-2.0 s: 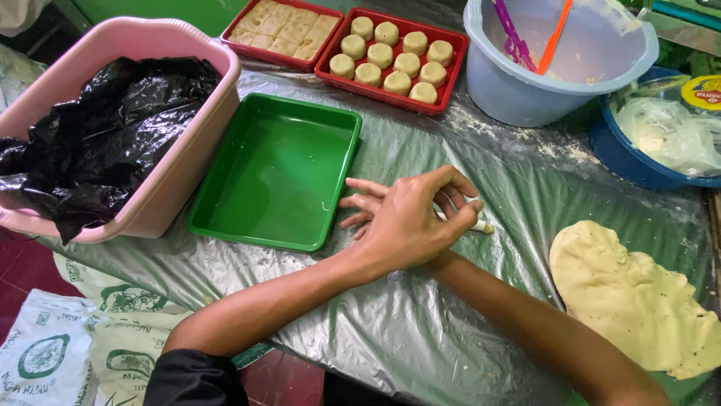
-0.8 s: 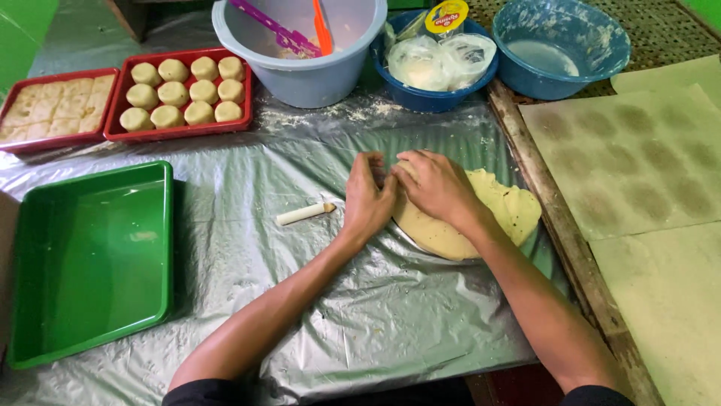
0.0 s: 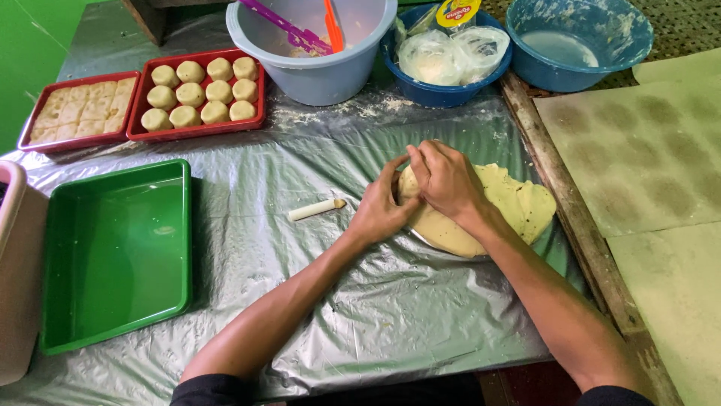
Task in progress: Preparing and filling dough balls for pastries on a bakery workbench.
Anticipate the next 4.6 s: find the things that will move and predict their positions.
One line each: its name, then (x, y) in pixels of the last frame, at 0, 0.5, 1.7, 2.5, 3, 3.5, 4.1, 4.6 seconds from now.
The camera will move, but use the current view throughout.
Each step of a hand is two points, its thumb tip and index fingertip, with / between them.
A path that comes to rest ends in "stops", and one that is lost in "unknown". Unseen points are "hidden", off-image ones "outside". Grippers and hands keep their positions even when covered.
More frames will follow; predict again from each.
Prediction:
small dough ball: hidden hidden (487, 152) (386, 177) (380, 175) (376, 179) (392, 189) (395, 190)
left hand: (419, 202)/(408, 159) (430, 192)/(426, 171) (427, 198)/(425, 176) (352, 146)/(393, 138) (398, 157)/(410, 156) (404, 162)/(394, 201) (419, 188)/(413, 209) (423, 192)/(416, 210)
right hand: (408, 151)/(422, 166) (447, 129)/(447, 166) (494, 106)/(488, 145) (402, 182)/(390, 149) (423, 161)/(422, 128) (430, 184)/(442, 170) (444, 183)/(440, 169) (448, 171)/(445, 161)

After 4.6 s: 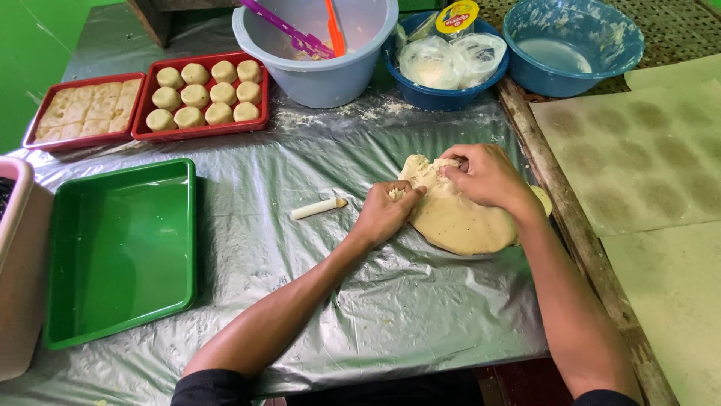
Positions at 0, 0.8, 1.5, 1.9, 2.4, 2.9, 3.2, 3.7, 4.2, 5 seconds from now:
small dough ball: (395, 194) (386, 193) (380, 188) (385, 192) (391, 198) (397, 204) (397, 207) (404, 193) (405, 191) (407, 204)
left hand: (423, 196)/(416, 214) (405, 160)/(415, 164) (402, 164)/(398, 201) (398, 166)/(389, 209) (393, 162)/(403, 200) (385, 160)/(421, 181) (382, 158)/(414, 172) (412, 168)/(418, 190) (406, 164)/(416, 187) (415, 188)/(425, 191)
right hand: (448, 176)/(445, 166) (387, 200)/(390, 186) (401, 203)/(402, 151) (405, 183)/(405, 159) (426, 161)/(416, 155) (404, 188)/(400, 176) (394, 211)/(392, 193) (409, 183)/(408, 174) (413, 170)/(412, 163) (438, 170)/(428, 165)

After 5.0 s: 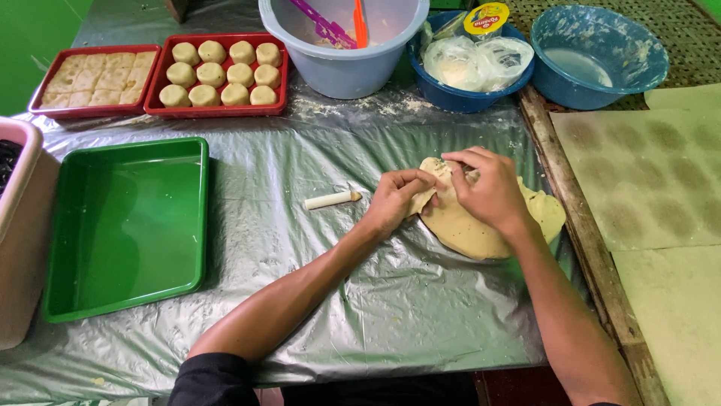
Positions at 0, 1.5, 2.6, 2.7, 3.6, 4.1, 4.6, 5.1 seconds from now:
small dough ball: (420, 200) (400, 186) (347, 207) (339, 207) (349, 198) (350, 205) (351, 213) (401, 222)
left hand: (429, 184)/(439, 188) (403, 160)/(402, 148) (316, 168)/(362, 164) (325, 171)/(359, 159) (331, 159)/(363, 183) (306, 162)/(361, 153) (317, 172)/(329, 124) (412, 275)/(381, 159)
right hand: (454, 167)/(444, 161) (423, 192)/(444, 176) (332, 211)/(328, 205) (323, 220)/(324, 184) (351, 207)/(352, 174) (324, 232)/(315, 193) (359, 211)/(351, 157) (428, 168)/(387, 138)

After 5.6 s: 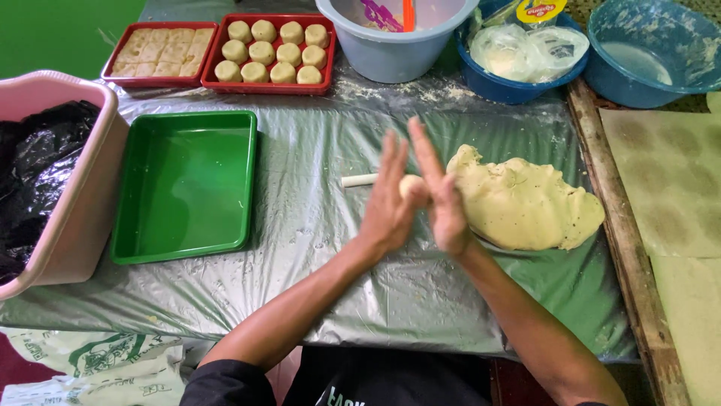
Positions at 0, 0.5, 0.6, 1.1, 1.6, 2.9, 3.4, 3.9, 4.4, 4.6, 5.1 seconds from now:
small dough ball: (411, 188) (385, 193) (379, 189) (429, 201) (382, 201) (416, 192) (413, 191) (415, 187) (411, 191) (408, 194) (408, 187)
left hand: (421, 184)/(407, 137) (361, 152)/(341, 106) (348, 144)/(328, 111) (441, 237)/(421, 133) (334, 149)/(358, 135) (419, 185)/(423, 181) (416, 178)/(402, 152) (425, 196)/(408, 157) (416, 181)/(400, 151) (417, 186)/(399, 147) (419, 191)/(397, 147)
right hand: (455, 171)/(413, 120) (397, 194)/(382, 160) (396, 203)/(383, 161) (450, 154)/(418, 126) (379, 229)/(372, 163) (394, 199)/(396, 171) (390, 193)/(391, 170) (399, 193)/(400, 180) (391, 197)/(388, 176) (387, 206)/(384, 169) (392, 203)/(388, 166)

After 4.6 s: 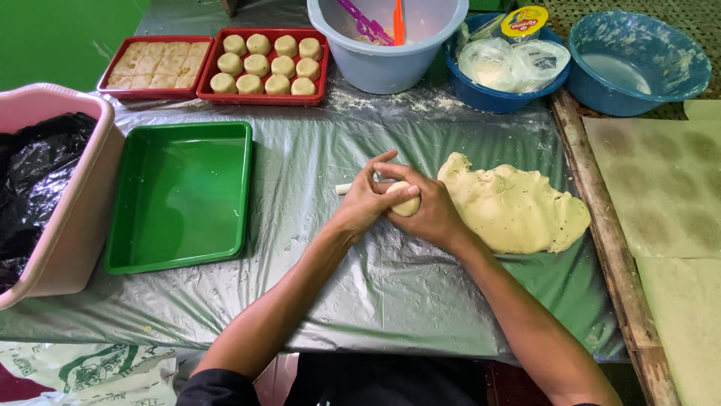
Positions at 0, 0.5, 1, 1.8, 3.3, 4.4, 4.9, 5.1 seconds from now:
small dough ball: (403, 198) (403, 192) (405, 192) (396, 183) (407, 194) (404, 187) (403, 187) (398, 184)
left hand: (412, 190)/(393, 152) (414, 195)/(392, 152) (410, 190)/(390, 154) (410, 184)/(384, 153) (410, 183)/(391, 159) (414, 193)/(398, 158) (405, 179)/(392, 155) (400, 174)/(386, 149)
right hand: (383, 210)/(379, 174) (388, 207)/(383, 171) (388, 203)/(384, 183) (388, 195)/(388, 164) (388, 196)/(384, 182) (392, 201)/(390, 170) (382, 203)/(388, 170) (385, 206)/(383, 162)

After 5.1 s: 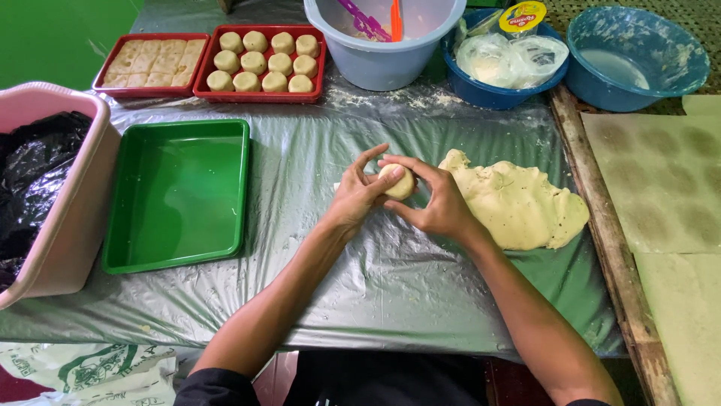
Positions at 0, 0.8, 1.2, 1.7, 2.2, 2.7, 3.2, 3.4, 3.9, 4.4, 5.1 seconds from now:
small dough ball: (397, 182) (396, 184) (398, 178) (390, 178) (395, 176) (398, 173) (390, 172) (387, 175) (387, 184) (386, 183) (382, 187)
left hand: (398, 172)/(384, 147) (395, 167)/(386, 149) (403, 176)/(388, 153) (398, 165)/(381, 149) (410, 182)/(387, 148) (408, 177)/(387, 147) (416, 184)/(405, 175) (411, 182)/(399, 180) (420, 203)/(404, 186) (420, 202)/(405, 182) (414, 205)/(403, 187)
right hand: (383, 205)/(381, 160) (375, 204)/(382, 165) (384, 194)/(391, 159) (385, 200)/(389, 160) (386, 196)/(391, 159) (395, 185)/(396, 153) (395, 181)/(395, 156) (387, 184)/(386, 161) (404, 188)/(383, 161) (406, 187)/(386, 165) (385, 199)/(369, 179)

